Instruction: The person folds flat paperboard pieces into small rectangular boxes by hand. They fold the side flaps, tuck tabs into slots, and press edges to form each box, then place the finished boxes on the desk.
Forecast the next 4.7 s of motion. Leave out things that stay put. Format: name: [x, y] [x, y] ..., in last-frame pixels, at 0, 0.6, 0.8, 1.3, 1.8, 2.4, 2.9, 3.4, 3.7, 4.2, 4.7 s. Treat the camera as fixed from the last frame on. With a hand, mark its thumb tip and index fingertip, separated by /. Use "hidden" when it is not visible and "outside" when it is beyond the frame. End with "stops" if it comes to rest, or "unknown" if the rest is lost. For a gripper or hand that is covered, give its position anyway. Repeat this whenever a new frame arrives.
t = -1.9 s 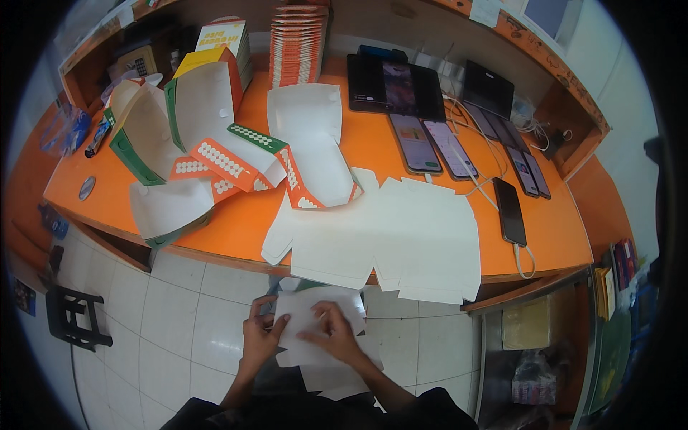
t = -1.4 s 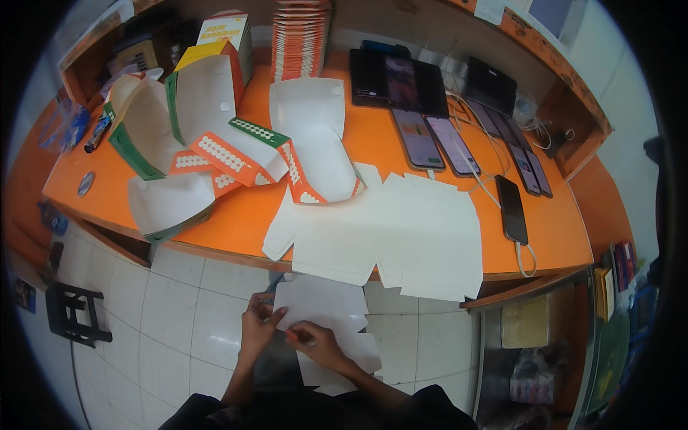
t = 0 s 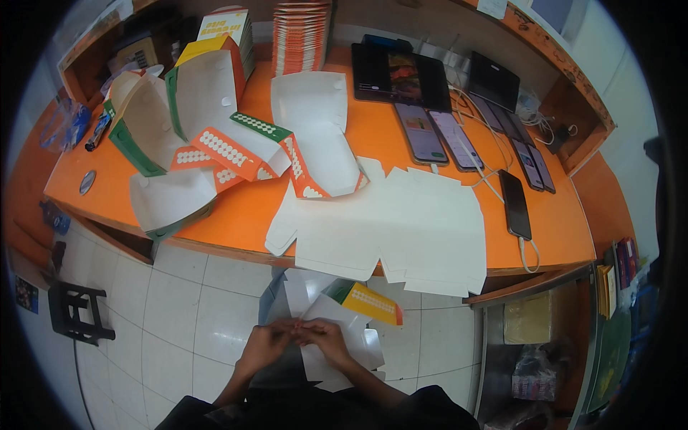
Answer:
yellow, green and orange paperboard clamshell box: [342, 312] [319, 305] [290, 298] [322, 300] [310, 297] [300, 291] [300, 291] [297, 292] [295, 292] [288, 291] [281, 292]
left hand: [293, 334]/[294, 321] [267, 310]/[265, 310] [251, 303]/[247, 305] [319, 350]/[305, 311] [310, 339]/[309, 333] [314, 326]/[309, 322] [312, 327]/[312, 320] [312, 328]/[310, 325] [310, 327]/[309, 324] [301, 329]/[302, 328] [297, 330]/[297, 326]
right hand: [300, 331]/[295, 326] [320, 316]/[317, 309] [335, 310]/[345, 300] [331, 320]/[339, 301] [330, 327]/[325, 322] [320, 323]/[320, 324] [319, 320]/[319, 322] [316, 322]/[320, 326] [317, 324]/[315, 326] [311, 327]/[309, 325] [304, 329]/[307, 316]

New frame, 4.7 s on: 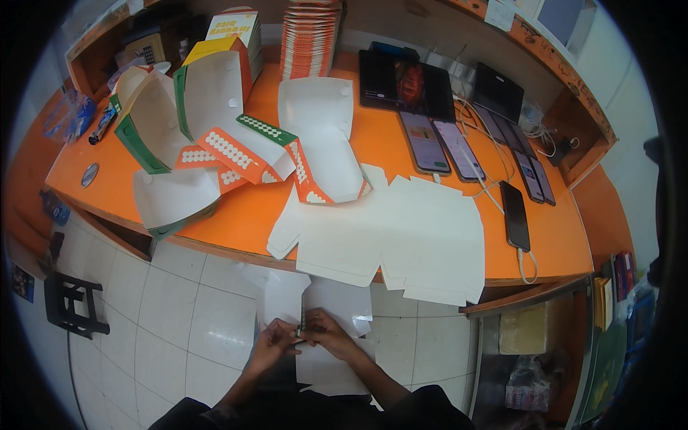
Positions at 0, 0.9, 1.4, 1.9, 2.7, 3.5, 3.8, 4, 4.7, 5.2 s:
yellow, green and orange paperboard clamshell box: [279, 295] [274, 303] [275, 302] [287, 306] [283, 317] [284, 328] [289, 334] [285, 332] [286, 334] [288, 316]
left hand: [293, 333]/[294, 329] [317, 325]/[293, 309] [302, 314]/[303, 306] [307, 331]/[310, 320] [313, 327]/[312, 314] [312, 326]/[311, 313] [312, 319]/[305, 312] [311, 320]/[303, 312] [310, 329]/[304, 321] [319, 336]/[313, 326]
right hand: [301, 333]/[304, 320] [305, 331]/[305, 317] [312, 321]/[317, 307] [304, 324]/[322, 297] [323, 316]/[322, 317] [324, 313]/[324, 306] [318, 314]/[317, 310] [316, 319]/[316, 314] [319, 333]/[316, 329] [311, 332]/[323, 313]

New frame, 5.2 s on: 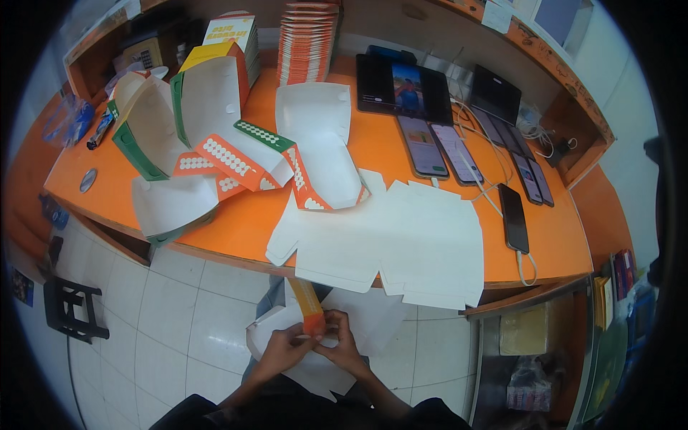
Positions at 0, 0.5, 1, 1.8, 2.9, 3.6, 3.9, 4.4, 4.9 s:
yellow, green and orange paperboard clamshell box: [288, 321] [286, 324] [285, 328] [279, 329] [255, 298] [167, 227] [247, 82] [289, 122] [289, 122]
white paperboard box blank with yellow and green print: [346, 342] [346, 342] [346, 342] [346, 342] [337, 340] [337, 340] [341, 344] [331, 345] [322, 346]
left hand: [319, 341]/[313, 330] [315, 317]/[307, 314] [300, 314]/[296, 308] [300, 326]/[296, 322] [266, 307]/[264, 304] [172, 356]/[128, 319] [223, 148]/[224, 120] [311, 305]/[304, 289] [317, 294]/[307, 279]
right hand: [311, 337]/[322, 318] [316, 321]/[320, 309] [316, 318]/[319, 311] [305, 320]/[305, 319] [321, 315]/[329, 301] [332, 311]/[331, 305] [331, 311]/[331, 306] [301, 336]/[299, 328] [325, 310]/[327, 300]

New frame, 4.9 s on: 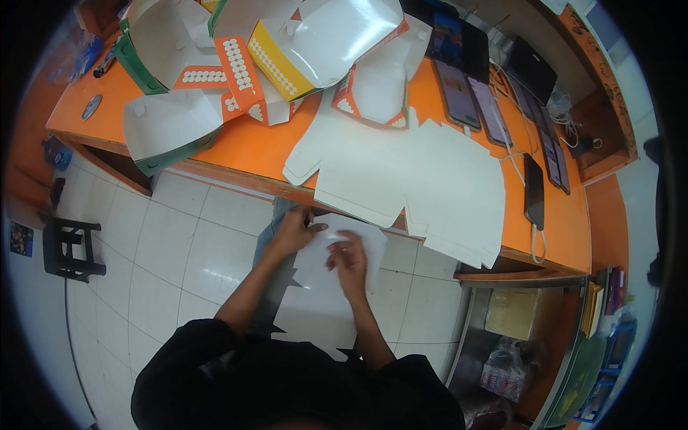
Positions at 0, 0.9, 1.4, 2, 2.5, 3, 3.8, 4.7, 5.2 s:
white paperboard box blank with yellow and green print: [328, 285] [329, 289] [348, 286] [343, 287] [301, 274] [305, 300] [343, 292] [328, 283] [329, 276]
left hand: [323, 230]/[315, 212] [331, 243]/[325, 247] [327, 243]/[327, 243] [337, 260]/[334, 252] [276, 214]/[263, 220] [295, 260]/[290, 238] [315, 271]/[313, 272] [306, 263]/[302, 260] [296, 253]/[291, 254]
right hand: [330, 247]/[334, 237] [345, 248]/[354, 246] [331, 253]/[340, 249] [340, 253]/[342, 245] [355, 334]/[340, 315] [458, 58]/[450, 43] [313, 301]/[321, 282] [311, 261]/[311, 255] [296, 278]/[304, 256]

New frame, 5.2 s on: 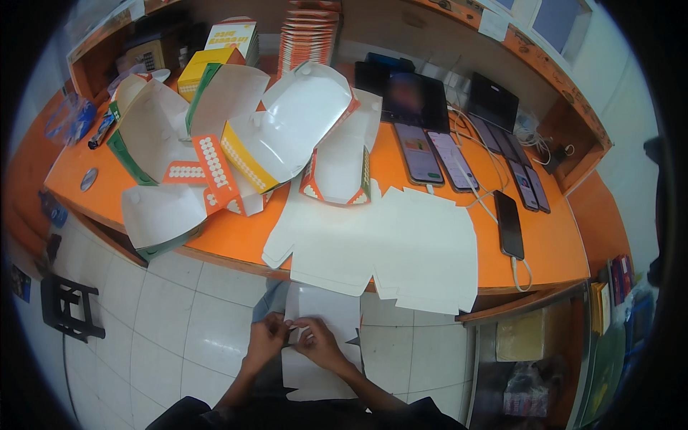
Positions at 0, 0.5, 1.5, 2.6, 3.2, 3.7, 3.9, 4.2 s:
white paperboard box blank with yellow and green print: [323, 341] [317, 340] [331, 342] [325, 312] [343, 324] [330, 318] [331, 318] [325, 315]
left hand: [289, 322]/[284, 324] [283, 318]/[280, 321] [308, 349]/[307, 324] [293, 334]/[289, 324] [295, 338]/[295, 325] [296, 339]/[289, 327] stops
right hand: [292, 345]/[297, 324] [290, 345]/[293, 324] [314, 325]/[314, 317] [303, 332]/[299, 326] [299, 339]/[306, 331] [295, 353]/[297, 333] [291, 359]/[297, 333] [301, 346]/[303, 339]

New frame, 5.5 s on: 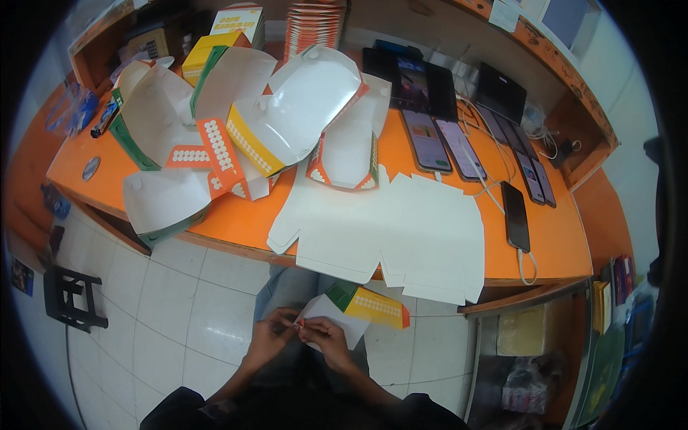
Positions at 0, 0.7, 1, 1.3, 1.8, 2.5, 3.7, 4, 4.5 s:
white paperboard box blank with yellow and green print: [346, 314] [348, 309] [346, 314] [348, 312] [320, 305] [293, 302] [301, 295] stops
left hand: [297, 326]/[295, 314] [306, 335]/[303, 314] [306, 333]/[302, 313] [302, 327]/[294, 309] [279, 306]/[277, 290] [265, 306]/[259, 296] [314, 330]/[316, 321] [316, 328]/[315, 321] [317, 332]/[315, 329]
right hand: [304, 329]/[301, 323] [308, 326]/[305, 322] [308, 328]/[304, 324] [305, 324]/[300, 320] [317, 317]/[320, 312] [299, 331]/[305, 314] [323, 323]/[322, 325] [324, 323]/[321, 325] [322, 331]/[325, 332]

